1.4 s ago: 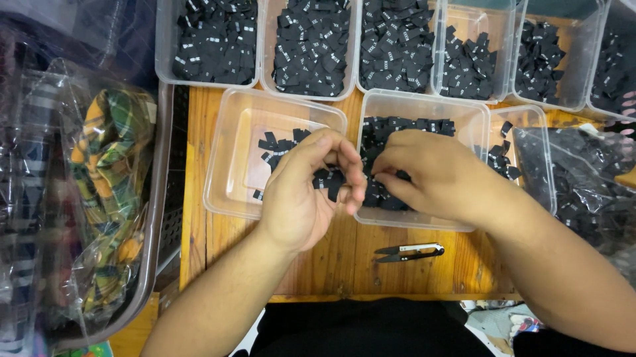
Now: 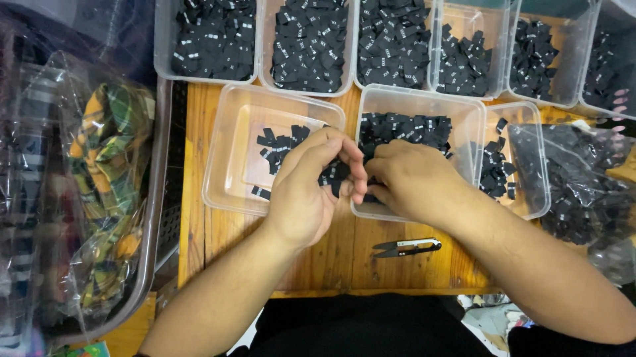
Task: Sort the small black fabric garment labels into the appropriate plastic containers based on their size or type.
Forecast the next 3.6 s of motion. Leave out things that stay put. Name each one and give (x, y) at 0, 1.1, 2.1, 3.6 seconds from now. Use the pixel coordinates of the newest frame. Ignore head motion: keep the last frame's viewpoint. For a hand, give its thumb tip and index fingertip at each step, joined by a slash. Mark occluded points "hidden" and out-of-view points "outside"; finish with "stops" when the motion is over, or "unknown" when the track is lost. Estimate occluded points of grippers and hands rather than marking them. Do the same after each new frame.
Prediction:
bunch of black fabric labels: (333, 176) (349, 185) (354, 201) (335, 163)
left hand: (337, 145)/(357, 160) (353, 151)/(384, 171) (380, 173)/(394, 174) (343, 140)/(358, 146)
right hand: (366, 191)/(374, 182) (412, 182)/(408, 179) (419, 181)/(415, 169) outside

